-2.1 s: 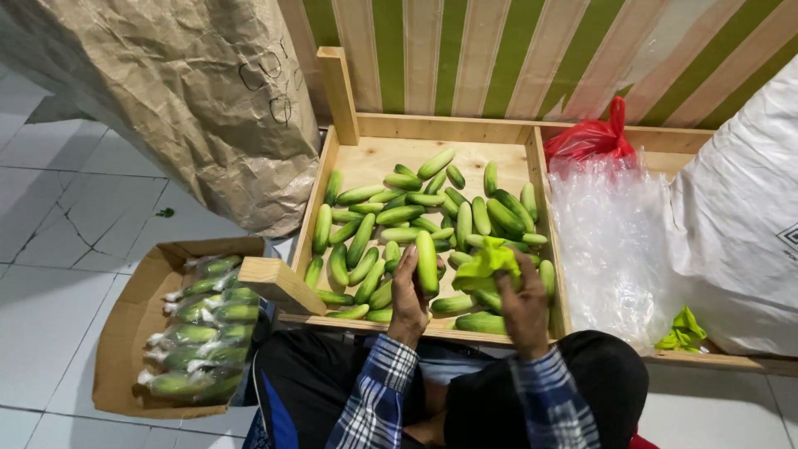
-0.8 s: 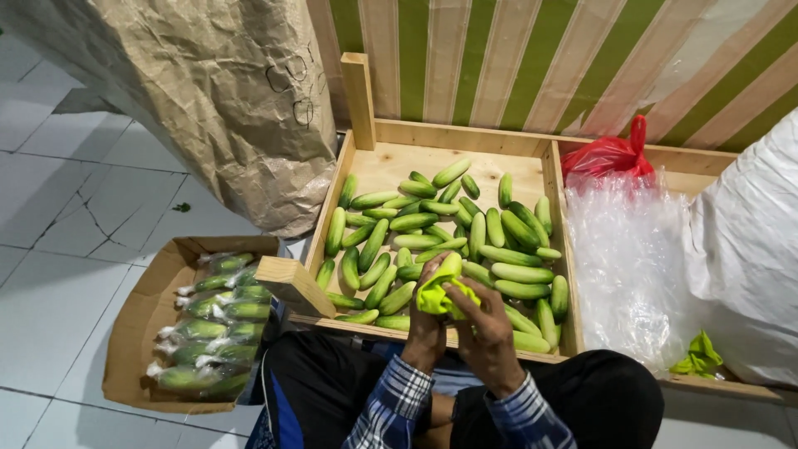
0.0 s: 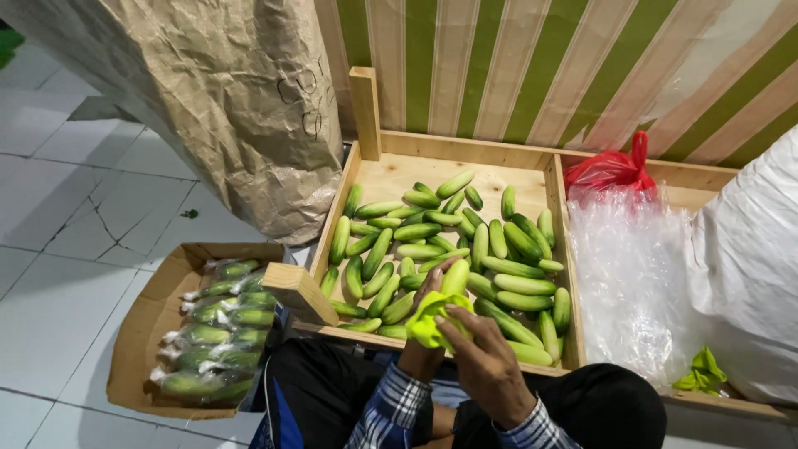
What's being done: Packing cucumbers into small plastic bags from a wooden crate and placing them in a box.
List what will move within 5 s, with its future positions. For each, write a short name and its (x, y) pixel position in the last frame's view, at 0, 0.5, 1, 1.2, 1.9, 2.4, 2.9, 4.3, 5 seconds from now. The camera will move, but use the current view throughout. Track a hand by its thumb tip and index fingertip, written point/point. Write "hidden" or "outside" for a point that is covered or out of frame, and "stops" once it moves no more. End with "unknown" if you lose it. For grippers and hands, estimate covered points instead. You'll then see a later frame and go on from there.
light green cucumber: (453, 287) (453, 302) (451, 292) (444, 282) (446, 304) (435, 308) (438, 281) (450, 300) (452, 298)
lime green wiping cloth: (436, 319) (478, 273) (502, 266) (458, 319) (459, 267) (444, 279) (433, 314) (468, 264) (476, 266)
left hand: (433, 271)/(455, 260) (443, 272)/(461, 263) (443, 272)/(453, 261) (431, 270)/(444, 252) (435, 273)/(451, 258) (428, 285)/(445, 269) (420, 269)/(435, 251) (438, 272)/(447, 264) (443, 271)/(460, 265)
right hand: (457, 341)/(439, 321) (485, 297)/(479, 278) (512, 294)/(512, 268) (476, 341)/(460, 323) (463, 300)/(471, 270) (452, 314)/(451, 287) (455, 343)/(443, 315) (475, 286)/(475, 258) (479, 291)/(481, 264)

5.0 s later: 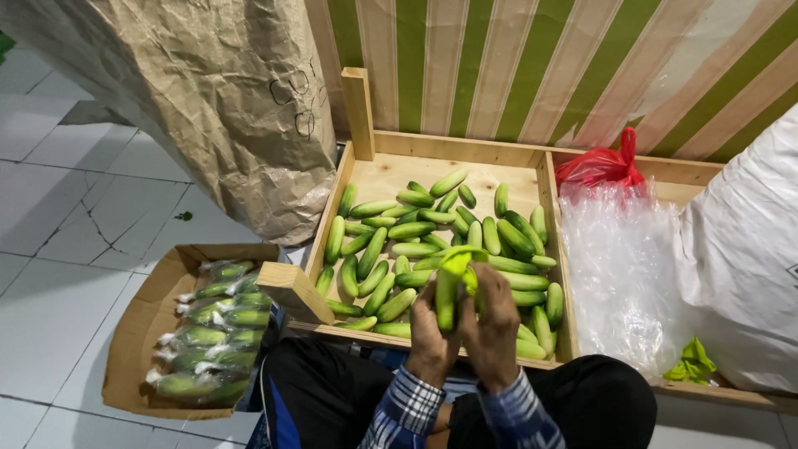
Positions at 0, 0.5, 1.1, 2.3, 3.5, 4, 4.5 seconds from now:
light green cucumber: (445, 299) (425, 289) (428, 289) (432, 296) (435, 296) (438, 296) (439, 269)
lime green wiping cloth: (463, 264) (468, 337) (498, 324) (498, 336) stops
small clear plastic bag: hidden hidden hidden hidden (600, 250) (540, 231) (487, 255)
left hand: (436, 273)/(452, 267) (413, 268)/(440, 260) (417, 267)/(442, 261) (425, 273)/(444, 270) (428, 273)/(450, 272) (434, 274)/(455, 270) (434, 250)/(449, 243)
right hand: (470, 292)/(473, 266) (473, 363)/(472, 331) (492, 359)/(491, 324) (610, 309)/(601, 307) (623, 270)/(614, 266) (602, 259)/(595, 246) (543, 258)/(537, 248)

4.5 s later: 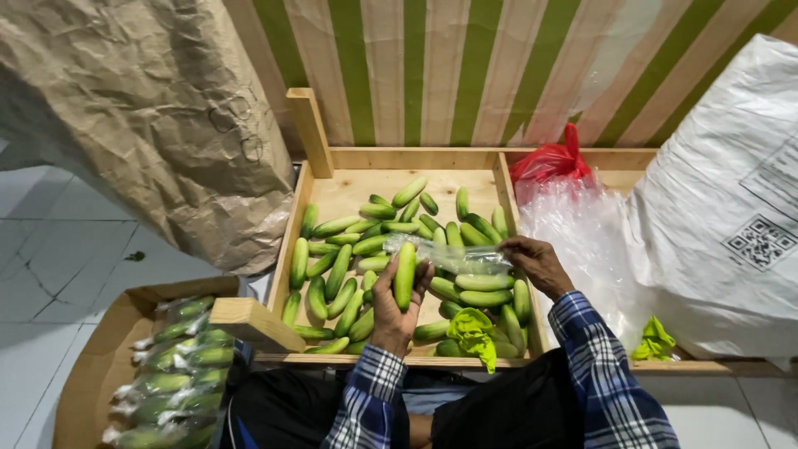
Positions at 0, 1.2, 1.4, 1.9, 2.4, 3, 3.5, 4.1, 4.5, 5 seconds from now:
light green cucumber: (404, 276) (412, 273) (413, 275) (432, 268) (473, 235) (450, 238) (454, 233) (457, 237) (453, 237) (442, 255)
small clear plastic bag: (451, 256) (426, 248) (427, 248) (404, 246) (407, 255) (418, 266) (418, 259) (419, 264) (423, 268) (420, 272)
left hand: (396, 258)/(412, 249) (406, 260)/(413, 250) (407, 261)/(414, 249) (401, 255)/(384, 246) (397, 252)/(400, 246) (412, 258)/(417, 250) (433, 257)/(413, 253) (400, 258)/(403, 251) stops
right hand: (505, 251)/(498, 242) (410, 285)/(414, 289) (411, 290)/(412, 288) (434, 281)/(425, 265) (449, 244)/(458, 233) (424, 265)/(431, 245) (425, 254)/(435, 243) (431, 258)/(441, 246) (429, 257)/(442, 248) (439, 270)/(438, 231)

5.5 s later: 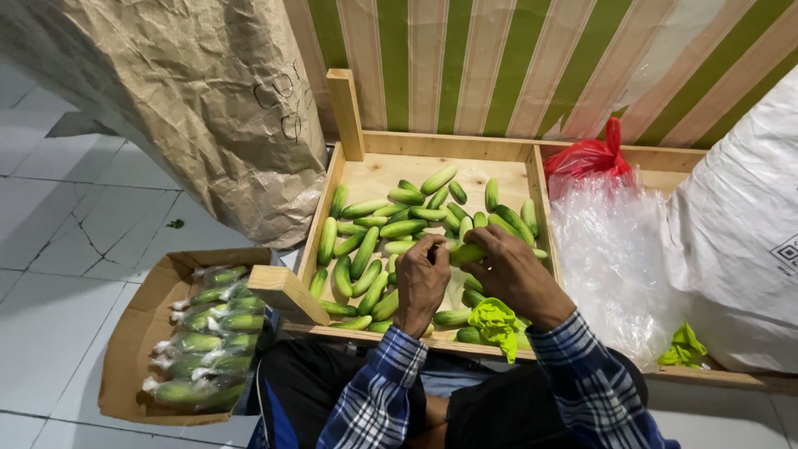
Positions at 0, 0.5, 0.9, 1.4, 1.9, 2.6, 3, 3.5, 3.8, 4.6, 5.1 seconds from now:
light green cucumber: (468, 254) (469, 254) (445, 278) (458, 273) (447, 288) (442, 282) (447, 273) (454, 281) (456, 278) (456, 278) (448, 280)
small clear plastic bag: (453, 259) (454, 256) (448, 266) (456, 266) (452, 277) (448, 268) (453, 263) (456, 271) (457, 269) (457, 268) (451, 270)
left hand: (444, 246)/(448, 244) (452, 241)/(454, 240) (439, 234)/(440, 231) (448, 251)/(431, 226) (460, 248)/(454, 244) (448, 238)/(447, 236) (448, 241)/(445, 237) (453, 244)/(450, 241) (456, 242)/(452, 241) (448, 237)/(448, 240) (459, 235)/(458, 233)
right hand: (464, 268)/(460, 243) (469, 267)/(464, 240) (464, 268)/(460, 257) (472, 261)/(477, 257) (484, 263)/(484, 254) (472, 244)/(471, 235) (472, 238)/(472, 228) (470, 239)/(473, 238) (469, 240)/(475, 242) (465, 243)/(468, 243) (461, 249)/(460, 238)

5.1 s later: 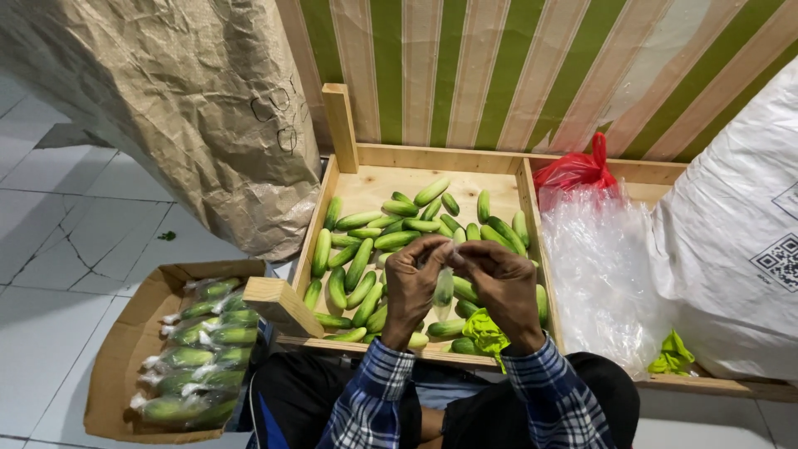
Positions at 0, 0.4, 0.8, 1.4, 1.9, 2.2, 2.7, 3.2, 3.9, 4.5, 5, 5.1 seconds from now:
light green cucumber: (443, 288) (447, 294) (452, 290) (457, 289) (457, 288) (457, 288) (456, 292) (462, 288) (450, 318) (450, 290) (447, 309) (454, 294)
small clear plastic bag: (445, 278) (448, 287) (453, 281) (458, 278) (459, 279) (458, 278) (458, 267) (463, 279) (452, 311) (452, 284) (450, 301) (456, 288)
left hand: (452, 243)/(452, 241) (460, 250)/(454, 239) (456, 263)/(448, 247) (455, 248)/(455, 242) (463, 252)/(465, 248) (461, 248)/(450, 238) (460, 248)/(458, 243) (462, 249)/(462, 241) (468, 264)/(457, 251) (472, 262)/(470, 248) (473, 279)/(461, 242) (430, 244)/(433, 244)
right hand: (455, 257)/(454, 246) (455, 257)/(459, 246) (466, 251)/(470, 247) (465, 250)/(460, 245) (468, 243)/(465, 232) (471, 247)/(475, 245) (463, 252)/(464, 247) (469, 251)/(467, 246) (458, 271)/(458, 257) (456, 267)/(460, 235) (468, 260)/(467, 246) (466, 254)/(468, 244)

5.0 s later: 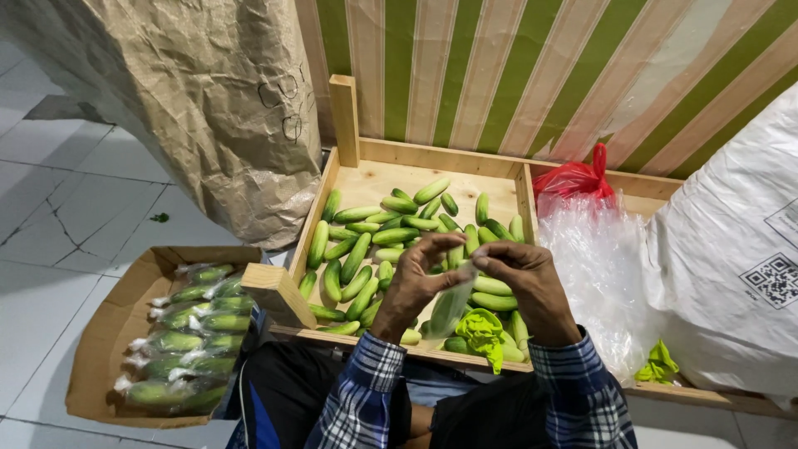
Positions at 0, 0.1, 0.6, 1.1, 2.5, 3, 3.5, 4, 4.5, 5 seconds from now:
light green cucumber: (449, 308) (457, 294) hidden hidden (452, 286) (453, 299) (455, 300) (455, 292) (455, 299) (459, 298)
small clear plastic bag: (453, 301) (459, 288) (464, 277) (450, 278) (453, 275) (454, 295) (456, 295) (455, 281) (456, 291) (458, 290)
left hand: (477, 280)/(467, 242) (435, 243)/(438, 243) (453, 256)/(475, 270) (459, 271)/(454, 279) (445, 258)/(447, 253) (453, 269)/(451, 266) (456, 272)/(455, 266) (451, 268)/(452, 261) (450, 276)/(457, 262) (450, 275)/(454, 262)
right hand: (473, 260)/(473, 247) (472, 255)/(474, 245) (470, 284)/(469, 273) (462, 300)/(459, 294) (467, 259)/(463, 257) (458, 263)/(465, 264) (457, 264)/(462, 262) (450, 275)/(453, 259) (457, 278)/(458, 264) (457, 279)/(455, 275)

